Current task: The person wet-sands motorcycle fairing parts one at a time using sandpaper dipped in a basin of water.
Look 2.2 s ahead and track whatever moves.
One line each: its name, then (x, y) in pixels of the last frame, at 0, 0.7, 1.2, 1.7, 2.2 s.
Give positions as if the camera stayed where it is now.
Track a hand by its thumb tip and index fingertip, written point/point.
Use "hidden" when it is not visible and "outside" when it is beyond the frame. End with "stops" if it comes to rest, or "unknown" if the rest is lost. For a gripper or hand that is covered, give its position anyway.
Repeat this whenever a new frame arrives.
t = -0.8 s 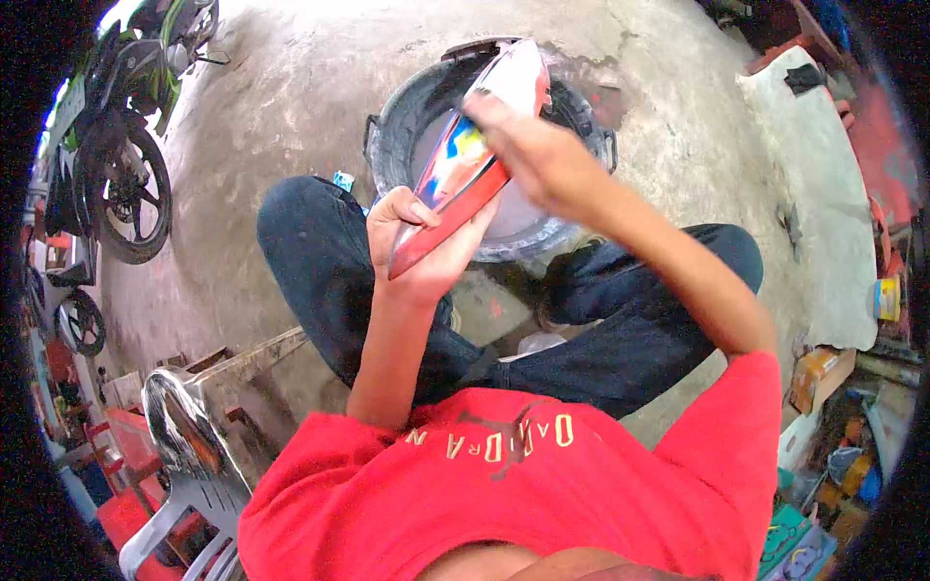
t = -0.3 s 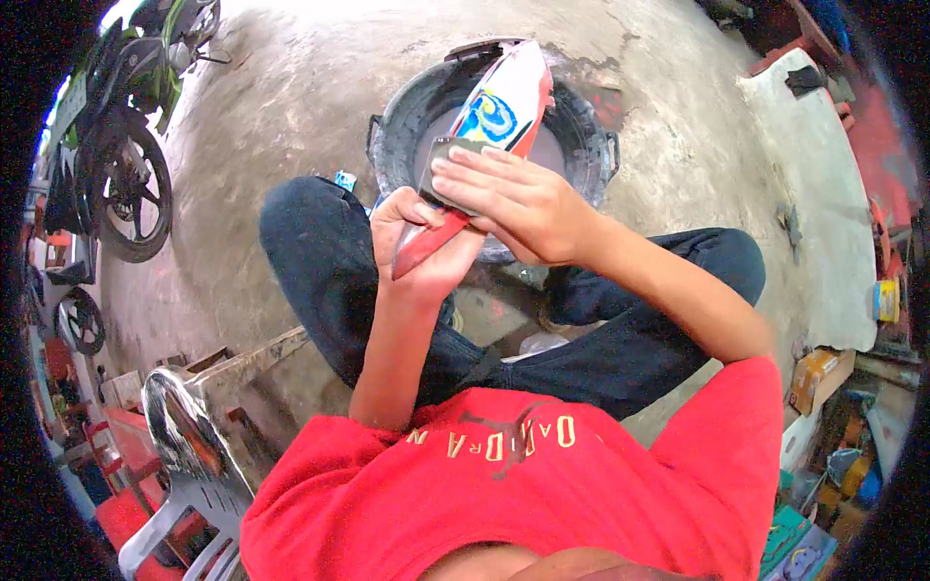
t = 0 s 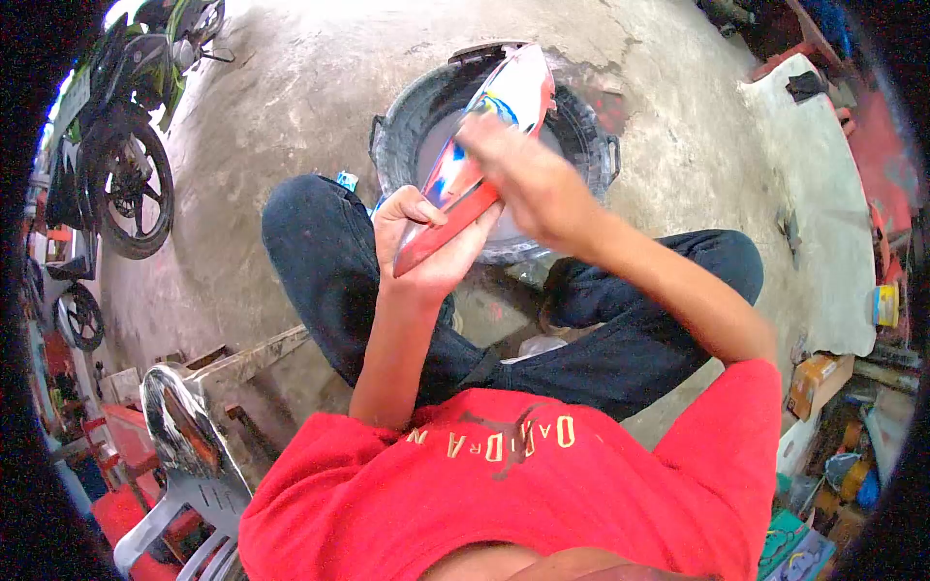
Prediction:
dark gray sandpaper piece: (471, 128) (450, 170) (486, 102) (453, 169) (484, 104)
left hand: (407, 219)/(475, 142) (425, 215)/(476, 137) stops
right hand: (496, 170)/(471, 134) (484, 205)/(444, 170) (504, 138)/(479, 105) (487, 200)/(451, 167) (503, 145)/(480, 108)

